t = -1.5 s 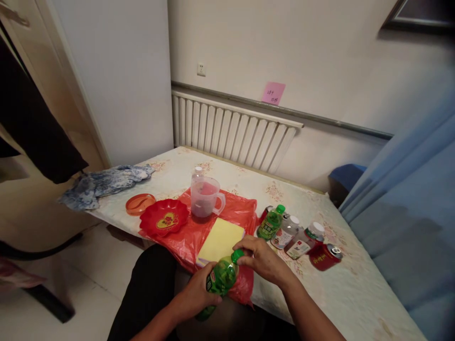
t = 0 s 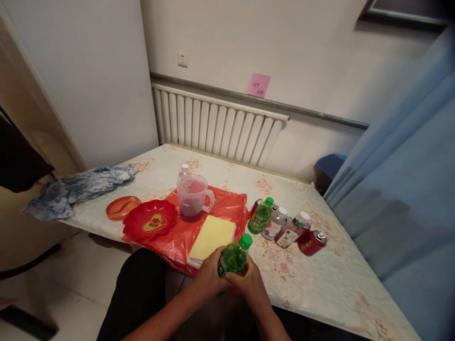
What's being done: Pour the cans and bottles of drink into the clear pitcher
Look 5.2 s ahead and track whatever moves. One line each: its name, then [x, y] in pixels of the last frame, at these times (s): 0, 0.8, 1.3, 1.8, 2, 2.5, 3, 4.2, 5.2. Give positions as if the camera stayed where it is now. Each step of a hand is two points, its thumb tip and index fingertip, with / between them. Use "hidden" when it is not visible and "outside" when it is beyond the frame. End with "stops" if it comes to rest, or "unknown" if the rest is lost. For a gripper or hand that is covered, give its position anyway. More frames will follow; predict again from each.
green tea bottle: [232, 260] [296, 257] [301, 252] [308, 248] [309, 245] stops
green bottle cap: [245, 242] [317, 244] [319, 239] [324, 236] [325, 233] [324, 229] stops
left hand: [231, 281]/[233, 249] [216, 243]/[217, 240] [215, 243]/[217, 239] [215, 243]/[216, 238] [215, 244]/[216, 238] [215, 244]/[216, 238] [215, 244]/[216, 239] [215, 250]/[217, 248] [214, 230]/[210, 229]
right hand: [228, 274]/[230, 250] [293, 257]/[302, 250] [297, 255]/[305, 250] [294, 254]/[301, 254] [297, 251]/[304, 250] [297, 250]/[303, 253] [298, 252]/[306, 251] [300, 264]/[305, 263] [299, 265]/[300, 263]

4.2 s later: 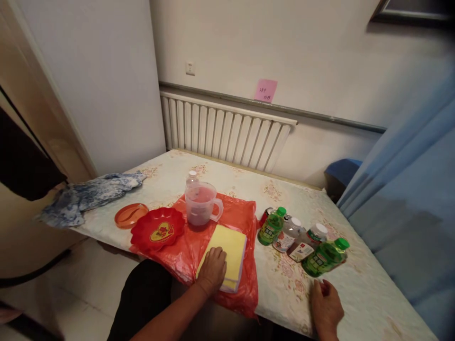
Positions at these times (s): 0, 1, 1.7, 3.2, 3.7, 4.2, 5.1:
stack of folded yellow cloths: [227, 255] [228, 259] [247, 268] [233, 265] [220, 250] [223, 251] [224, 252]
left hand: [224, 263]/[226, 260] [223, 241]/[218, 239] [240, 253]/[244, 246] [216, 263]/[222, 239] [205, 250]/[209, 232] [214, 252]/[217, 236] [220, 252]/[223, 237]
right hand: [317, 281]/[322, 280] [317, 282]/[317, 279] [315, 284]/[314, 280] [244, 255]/[244, 248] [231, 241]/[230, 236] [239, 242]/[240, 229] [228, 253]/[226, 239]

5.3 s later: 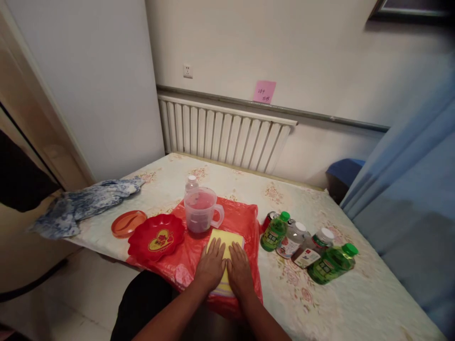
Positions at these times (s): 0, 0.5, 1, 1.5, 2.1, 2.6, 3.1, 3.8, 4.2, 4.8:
left hand: [223, 260]/[225, 244] [222, 260]/[225, 245] [222, 260]/[225, 244] [219, 251]/[217, 238] [220, 252]/[219, 238] [227, 259]/[228, 244] [227, 259]/[228, 244] [230, 261]/[227, 247] [230, 263]/[226, 252] [230, 256]/[228, 253]
right hand: [230, 261]/[229, 247] [232, 260]/[231, 247] [234, 259]/[232, 247] [238, 256]/[238, 245] [238, 256]/[238, 246] [237, 258]/[236, 248] [237, 259]/[235, 250] [234, 258]/[233, 252] unknown

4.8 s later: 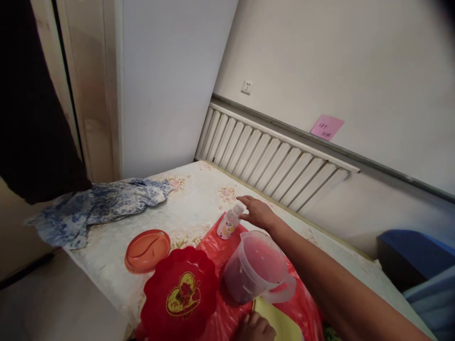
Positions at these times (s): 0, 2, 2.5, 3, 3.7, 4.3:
clear plastic pitcher: [254, 269] [254, 269] [254, 269] [254, 269] [251, 259] [283, 237]
small clear bottle with white and yellow label: [230, 223] outside outside outside outside outside
white bottle cap: [239, 208] [352, 336] hidden hidden hidden hidden
left hand: outside/[270, 337] outside outside outside outside outside
right hand: [241, 217]/[236, 200] outside/[335, 319] outside outside/[294, 337] [284, 265]/[283, 277] [331, 243]/[333, 264]

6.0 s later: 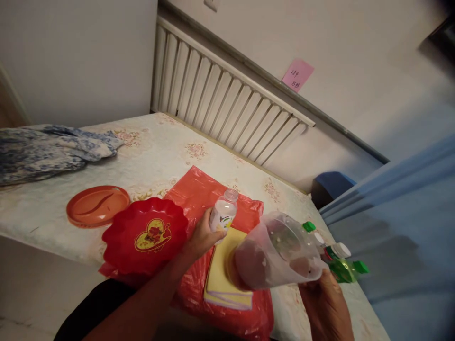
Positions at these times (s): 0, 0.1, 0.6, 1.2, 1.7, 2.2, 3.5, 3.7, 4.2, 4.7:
clear plastic pitcher: [274, 253] [269, 259] [253, 266] [256, 270] [256, 270] [256, 270] [295, 265] [301, 265] [300, 265] [303, 261]
small clear bottle with white and yellow label: [223, 213] [224, 214] [224, 213] [225, 214] [225, 214] [225, 213] [234, 232] stops
left hand: [225, 231]/[219, 211] [225, 232]/[219, 211] [224, 233]/[219, 211] [224, 234]/[219, 214] [224, 235]/[219, 214] [224, 235]/[220, 215] [222, 244]/[229, 220] stops
right hand: [316, 263]/[307, 261] [310, 267]/[299, 258] [288, 277]/[279, 272] [280, 274]/[278, 277] [282, 274]/[279, 276] [281, 273]/[279, 277] [335, 270]/[345, 294] [346, 255]/[356, 286] [336, 241]/[339, 259] [331, 230]/[344, 252]

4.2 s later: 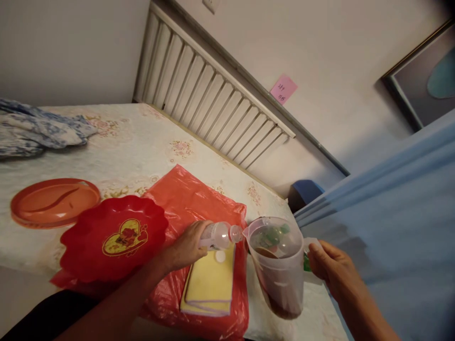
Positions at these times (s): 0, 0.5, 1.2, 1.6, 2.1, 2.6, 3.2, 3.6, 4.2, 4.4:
clear plastic pitcher: [277, 265] [280, 261] [281, 258] [280, 257] [279, 257] [279, 257] [277, 259] [272, 250] [235, 193] [214, 183]
small clear bottle with white and yellow label: [218, 236] [218, 236] [218, 236] [217, 237] [217, 237] [217, 237] [217, 237] [215, 235] [217, 251] [218, 252]
left hand: [201, 249]/[213, 225] [201, 248]/[213, 225] [201, 249]/[214, 226] [201, 249]/[214, 226] [201, 249]/[214, 227] [201, 249]/[213, 228] [201, 249]/[213, 228] [201, 253]/[211, 225] [204, 276]/[216, 241] [206, 278]/[216, 243]
right hand: [309, 242]/[310, 259] [306, 232]/[315, 252] [300, 228]/[310, 247] [297, 227]/[310, 245] [296, 228]/[309, 245] [295, 229]/[310, 246] [297, 229]/[309, 248] [314, 227]/[318, 253] [267, 186]/[271, 198] [246, 178]/[247, 186]

